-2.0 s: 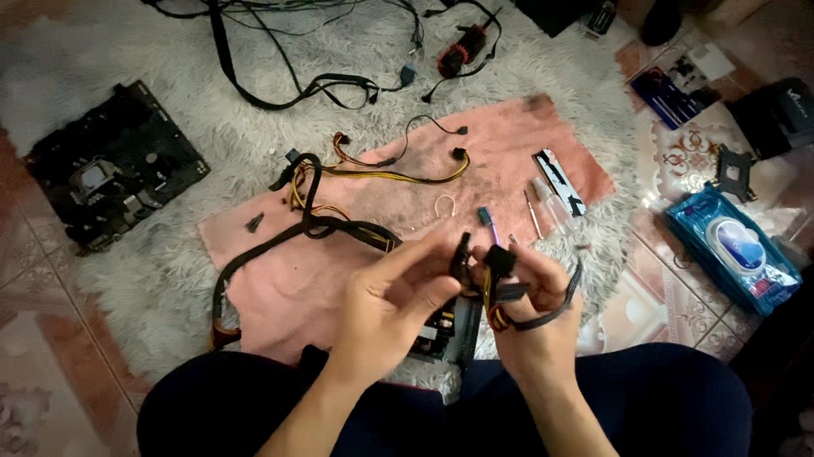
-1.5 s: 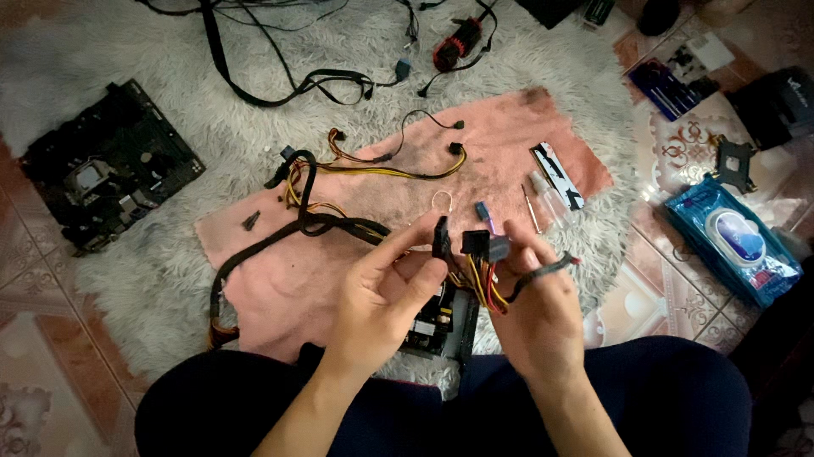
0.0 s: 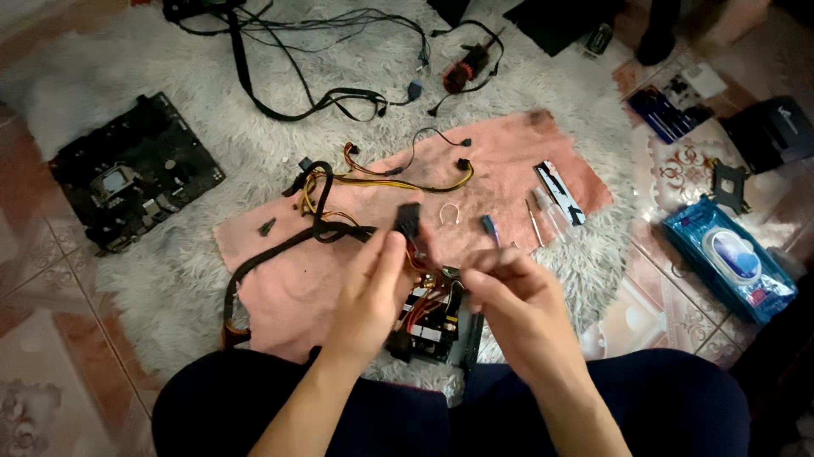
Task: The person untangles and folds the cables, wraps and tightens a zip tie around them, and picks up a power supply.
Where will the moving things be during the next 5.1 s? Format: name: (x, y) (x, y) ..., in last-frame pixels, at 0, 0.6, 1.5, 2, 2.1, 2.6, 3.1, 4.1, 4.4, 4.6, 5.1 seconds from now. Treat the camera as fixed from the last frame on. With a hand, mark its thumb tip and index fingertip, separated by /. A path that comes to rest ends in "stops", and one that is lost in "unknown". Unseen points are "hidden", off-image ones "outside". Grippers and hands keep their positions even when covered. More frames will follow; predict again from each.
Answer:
multicolored power cable with black connectors: (415, 248) (388, 247) (404, 254) (443, 269) (447, 277) (440, 287) (439, 285) (428, 299) (437, 302) (440, 287) (451, 285)
left hand: (400, 239)/(419, 202) (367, 212)/(399, 198) (388, 237)/(425, 214) (448, 281)/(455, 241) (458, 294)/(470, 258) (436, 264)/(459, 268) (416, 245)/(438, 249) (397, 239)/(425, 262) (414, 244)/(442, 279) (417, 249)/(464, 262) (423, 273)/(471, 262)
right hand: (469, 279)/(481, 273) (542, 247)/(530, 227) (440, 297)/(434, 287) (477, 253)/(482, 253) (484, 243)/(490, 247) (483, 256)/(478, 218) (532, 337)/(521, 324) (507, 312)/(491, 289) (472, 317)/(486, 269) (456, 312)/(469, 286) (469, 301)/(485, 280)

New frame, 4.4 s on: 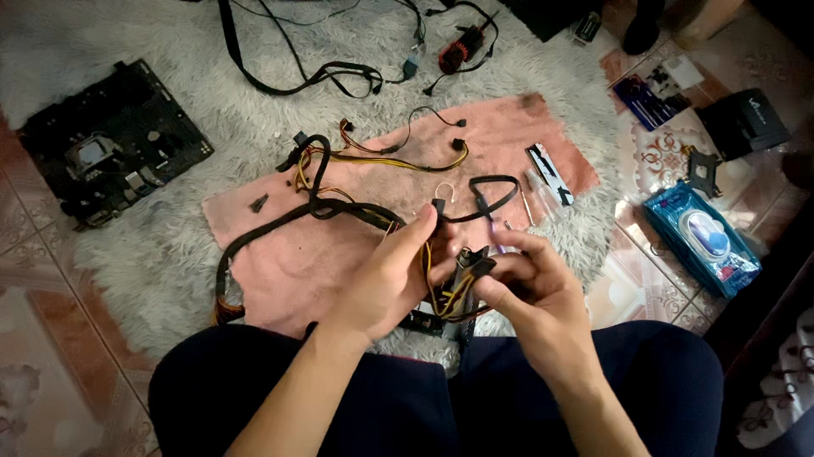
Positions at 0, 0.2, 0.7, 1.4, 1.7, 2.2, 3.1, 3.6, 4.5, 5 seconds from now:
multicolored power cable with black connectors: (448, 267) (450, 253) (465, 248) (464, 238) (460, 237) (447, 243) (450, 244) (466, 261) (476, 272) (457, 261)
left hand: (430, 208)/(455, 243) (430, 214)/(474, 228) (445, 231)/(487, 224) (438, 231)/(471, 216) (441, 251)/(458, 180) (431, 225)/(426, 194) (457, 242)/(470, 219) (467, 241)/(491, 264) (495, 295)/(493, 275) (485, 272)/(471, 269)
right hand: (480, 282)/(493, 237) (465, 278)/(476, 254) (479, 266)/(494, 246) (469, 256)/(488, 233) (478, 262)/(505, 233) (524, 266)/(531, 230) (513, 303)/(524, 284) (485, 306)/(492, 278) (507, 289)/(509, 259) (514, 285)/(526, 241)

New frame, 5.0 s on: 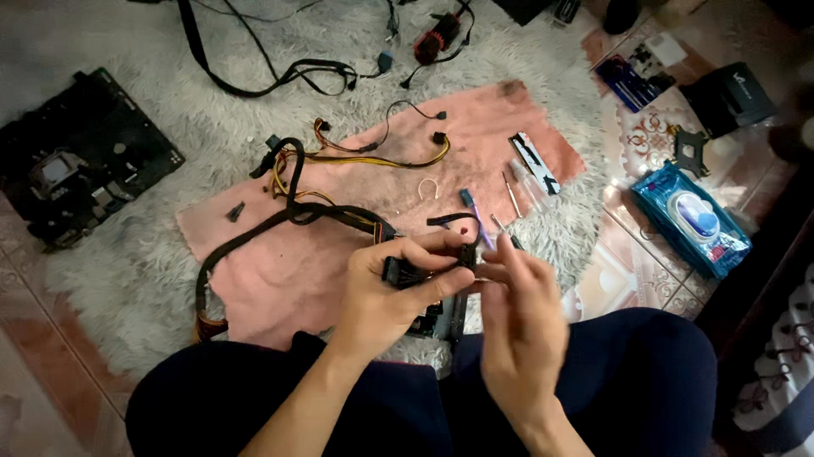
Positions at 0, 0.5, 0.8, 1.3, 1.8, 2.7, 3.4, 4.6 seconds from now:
multicolored power cable with black connectors: (432, 267) (423, 244) (430, 253) (454, 262) (451, 233) (464, 242) (443, 237) (415, 243)
left hand: (461, 278)/(446, 276) (423, 218)/(445, 235) (347, 197)/(380, 250) (402, 227)/(432, 229) (435, 242)/(443, 209) (455, 263)/(462, 222) (469, 261)/(472, 237) (396, 218)/(441, 230)
right hand: (493, 288)/(503, 241) (447, 246)/(464, 226) (522, 230)/(518, 226) (529, 233)/(529, 229) (468, 257)/(481, 245) (476, 260)/(484, 248) (459, 275)/(460, 235) (455, 234)/(455, 240)

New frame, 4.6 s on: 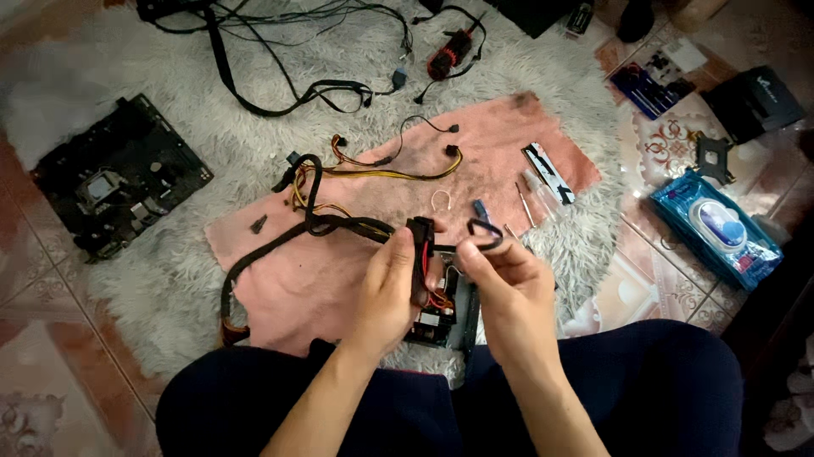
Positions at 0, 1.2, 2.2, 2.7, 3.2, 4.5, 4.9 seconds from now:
multicolored power cable with black connectors: (422, 251) (471, 268) (457, 273) (459, 286) (448, 270) (418, 247) (260, 220)
black sleeved power cable with yellow end: hidden hidden hidden hidden hidden (462, 178) (489, 209)
left hand: (403, 227)/(448, 239) (471, 289)/(478, 243) (466, 288)/(469, 268) (460, 295)/(445, 316) (459, 284)/(443, 290) (418, 270)/(418, 216) (191, 209)/(233, 215)
right hand: (461, 243)/(462, 249) (489, 283)/(479, 259) (492, 277)/(478, 260) (473, 288)/(456, 282) (461, 273)/(443, 260) (491, 196)/(491, 100) (510, 238)/(525, 172)

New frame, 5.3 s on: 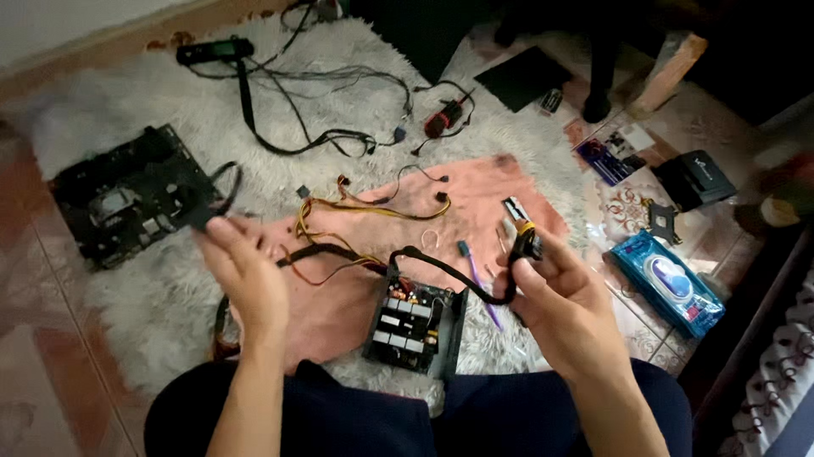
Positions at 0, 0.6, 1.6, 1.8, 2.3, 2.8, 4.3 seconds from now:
multicolored power cable with black connectors: (235, 235) (303, 201) (373, 198) (381, 205) (377, 210) (371, 199) (399, 219)
black sleeved power cable with yellow end: (483, 289) (412, 275) (408, 228) (409, 223) (409, 230) (408, 224) (402, 194)
left hand: (215, 228)/(209, 214) (315, 213)/(311, 203) (376, 208)/(377, 195) (384, 212)/(393, 209) (384, 221)/(386, 215) (372, 208)/(375, 201) (394, 227)/(403, 215)
right hand: (522, 268)/(518, 229) (392, 318)/(402, 248) (411, 222)/(393, 223) (414, 216)/(400, 217) (399, 215)/(389, 209) (410, 210)/(405, 205) (375, 167)/(384, 188)

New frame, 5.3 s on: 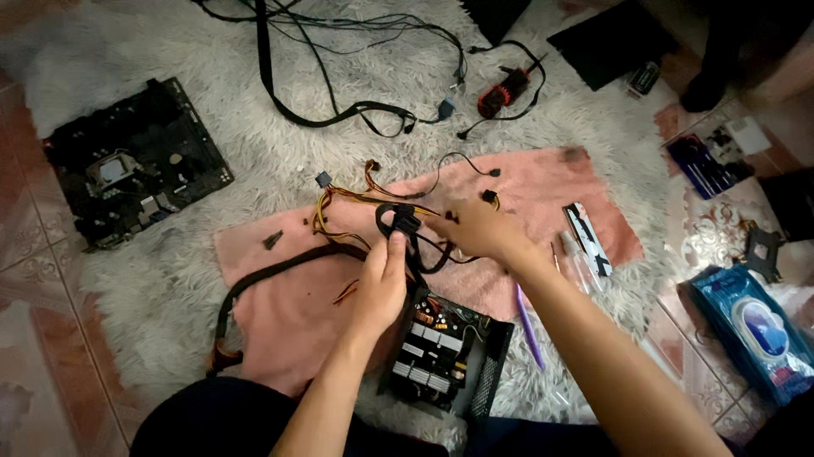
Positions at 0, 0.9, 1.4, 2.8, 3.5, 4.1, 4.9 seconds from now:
multicolored power cable with black connectors: (403, 222) (410, 228) (401, 226) (427, 236) (418, 232) (415, 239) (405, 218)
black sleeved power cable with yellow end: (443, 254) (439, 266) (455, 280) (433, 244) (424, 245) (417, 248) (428, 247)
left hand: (404, 229)/(411, 246) (400, 242)/(408, 234) (422, 236)/(403, 231) (424, 254)/(421, 214) (425, 254)/(419, 225) (407, 269)/(408, 249) (405, 228)/(418, 223)
right hand: (426, 223)/(445, 236) (431, 255)/(434, 261) (453, 289)/(455, 251) (417, 253)/(414, 216) (421, 256)/(411, 228) (421, 256)/(413, 227) (403, 236)/(397, 189)

